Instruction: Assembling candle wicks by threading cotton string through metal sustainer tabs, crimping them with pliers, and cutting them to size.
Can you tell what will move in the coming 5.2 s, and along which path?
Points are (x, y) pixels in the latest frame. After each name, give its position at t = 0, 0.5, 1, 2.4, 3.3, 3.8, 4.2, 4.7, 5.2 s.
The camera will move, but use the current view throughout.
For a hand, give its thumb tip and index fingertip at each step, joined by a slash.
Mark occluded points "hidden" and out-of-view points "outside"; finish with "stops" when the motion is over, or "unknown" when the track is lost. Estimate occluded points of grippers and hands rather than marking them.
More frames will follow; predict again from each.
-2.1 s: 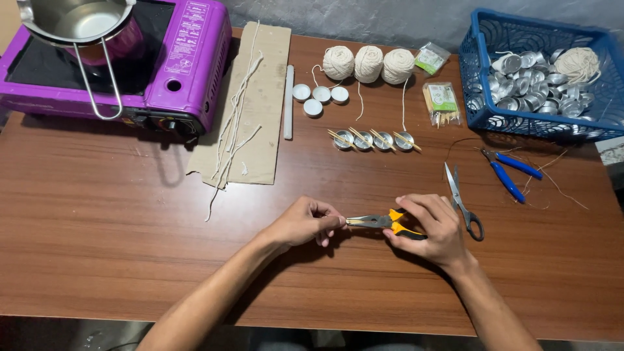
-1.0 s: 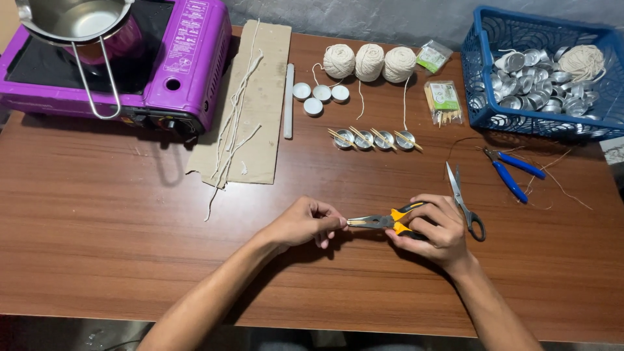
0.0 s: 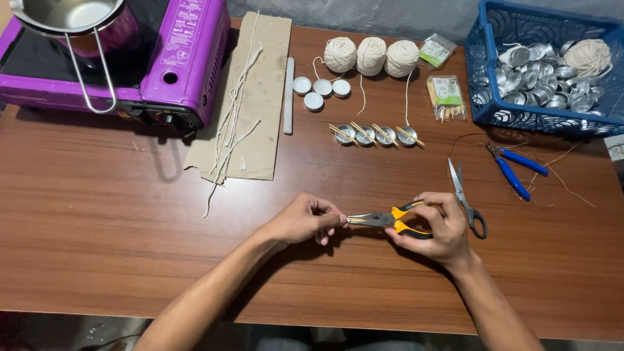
yellow and black needle-nose pliers: (393, 219) (392, 220) (394, 221) (382, 207) (381, 207) (380, 209) (378, 216) (377, 224) (380, 224)
toothpick pair with cotton wick: (351, 220) (351, 221) (352, 220) (341, 181) (343, 185) (344, 186) (344, 189) stops
left hand: (342, 222)/(346, 225) (344, 222)/(347, 227) (347, 222)/(348, 225) (335, 186)/(340, 186) (337, 189)/(343, 191) (337, 189)/(342, 192) (340, 192)/(344, 195) (342, 196)/(347, 203) (345, 197)/(348, 201)
right hand: (392, 225)/(411, 213) (386, 231)/(402, 206) (385, 233)/(403, 207) (392, 214)/(396, 235) (389, 215)/(393, 234) (387, 217)/(394, 230) (383, 223)/(376, 216) (385, 226)/(385, 245) (390, 222)/(385, 228)

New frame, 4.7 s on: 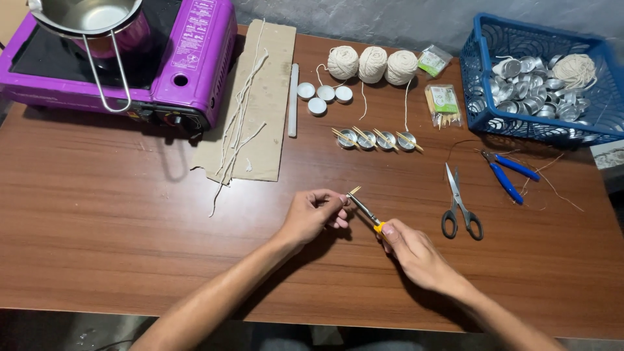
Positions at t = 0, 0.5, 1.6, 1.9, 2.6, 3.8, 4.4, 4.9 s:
yellow and black needle-nose pliers: (379, 225) (381, 225) (378, 227) (380, 224) (403, 200) stops
toothpick pair with cotton wick: (348, 195) (348, 195) (350, 197) (350, 197) (355, 207) (362, 220) (361, 217) (361, 215)
left hand: (346, 198)/(350, 204) (349, 199)/(352, 202) (346, 199)/(351, 205) (346, 200)/(350, 204) (350, 209)/(354, 212) (356, 220)/(356, 221) (357, 216)/(357, 219) (351, 212)/(355, 219)
right hand: (387, 227)/(386, 246) (392, 223)/(386, 230) (390, 227)/(385, 249) (390, 226)/(386, 249) (398, 213)/(415, 217) (367, 224)/(365, 220) (364, 220)/(362, 218) (366, 211)/(356, 210)

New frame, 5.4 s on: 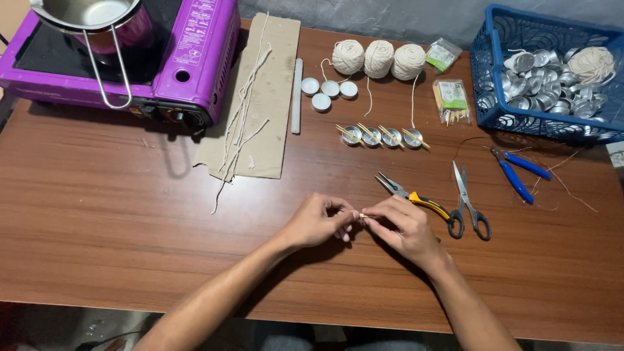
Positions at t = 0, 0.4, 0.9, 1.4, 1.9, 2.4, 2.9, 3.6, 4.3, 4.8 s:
yellow and black needle-nose pliers: (409, 199) (409, 199) (408, 199) (408, 197) (419, 186) (410, 199) (413, 191) (401, 196) (403, 201) (391, 210)
toothpick pair with cotton wick: (362, 215) (362, 215) (353, 205) (348, 201) (348, 194) (352, 191) (346, 189) (343, 183) (348, 195) (353, 204)
left hand: (355, 214)/(358, 220) (356, 215)/(360, 219) (347, 206)/(351, 210) (344, 202)/(348, 207) (344, 197)/(350, 201) (346, 197)/(350, 193) (340, 192)/(347, 193) (339, 184)/(343, 191) (345, 196)/(351, 201) (351, 205)/(356, 208)
right hand: (363, 218)/(361, 212) (362, 219)/(364, 216) (396, 213)/(414, 195) (404, 212)/(419, 212) (435, 188)/(411, 204) (409, 210)/(393, 215) (408, 206)/(418, 208) (402, 214)/(396, 212) (386, 225)/(400, 217) (378, 231)/(394, 229)

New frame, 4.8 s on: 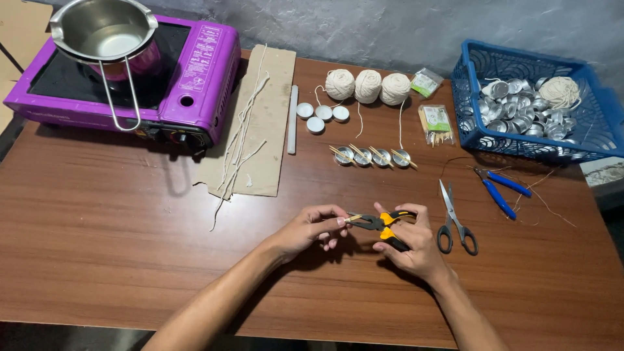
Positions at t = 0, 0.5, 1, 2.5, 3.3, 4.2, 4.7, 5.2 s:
yellow and black needle-nose pliers: (383, 225) (383, 227) (382, 228) (383, 231) (389, 213) (380, 215) stops
toothpick pair with cotton wick: (347, 219) (349, 221) (348, 222) (349, 225) (346, 207) stops
left hand: (346, 221)/(350, 223) (347, 223)/(350, 225) (347, 224)/(351, 227) (346, 228)/(351, 231) (340, 212)/(346, 211) stops
right hand: (371, 245)/(387, 243) (372, 242)/(387, 244) (372, 243)/(385, 245) (372, 246)/(381, 244) (398, 223)/(390, 241) (389, 225)/(367, 231) stops

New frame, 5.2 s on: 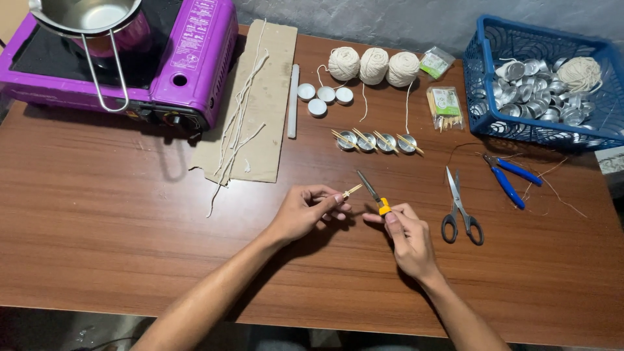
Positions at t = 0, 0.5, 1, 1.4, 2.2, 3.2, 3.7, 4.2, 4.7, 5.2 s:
yellow and black needle-nose pliers: (383, 204) (418, 188) (486, 184) stops
toothpick pair with cotton wick: (347, 193) (345, 190) (342, 193) (346, 191) (346, 190) (347, 189) (347, 190) (350, 200) (355, 211) (395, 190)
aluminum tealight cup: hidden hidden hidden hidden hidden (572, 107) (403, 191) (392, 195) stops
left hand: (342, 196)/(347, 197) (340, 195)/(346, 196) (335, 195)/(341, 196) (342, 197)/(348, 197) (340, 195)/(342, 202) (343, 193)/(344, 200) (339, 195)/(346, 196) (342, 201)/(345, 206) (344, 213)/(347, 218) (343, 204)/(347, 204)
right hand: (391, 215)/(367, 218) (419, 203)/(407, 217) (477, 194)/(488, 201) (473, 200)/(485, 203) (526, 97)/(531, 109) (551, 104)/(563, 104) (411, 192)/(410, 178) (391, 197)/(387, 187) (370, 212)/(367, 209) (412, 196)/(410, 194)

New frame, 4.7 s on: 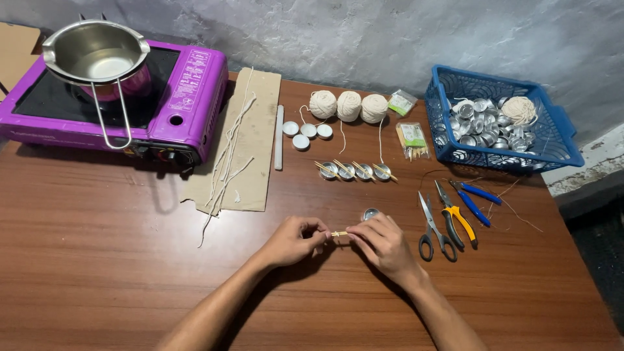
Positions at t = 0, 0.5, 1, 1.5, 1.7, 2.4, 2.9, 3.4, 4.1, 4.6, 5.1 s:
toothpick pair with cotton wick: (337, 234) (373, 214) (371, 217) (371, 217) (371, 217) (353, 205) (310, 170) stops
aluminum tealight cup: (371, 214) (371, 214) (371, 214) (372, 217) (372, 218) (354, 206) (310, 170) stops
left hand: (327, 236)/(331, 241) (326, 228)/(330, 228) (326, 228)/(331, 228) (326, 226)/(331, 226) (325, 224)/(330, 224) (274, 179)/(281, 185) (264, 174)/(283, 185) stops
right hand: (351, 235)/(349, 232) (388, 218)/(386, 217) (386, 219)/(383, 217) (374, 233)/(380, 211) (374, 230)/(380, 212) (355, 218)/(363, 201) (314, 182)/(320, 165) (316, 180)/(324, 164) (323, 177)/(323, 170) (319, 171)/(320, 167) (318, 174)/(319, 171)

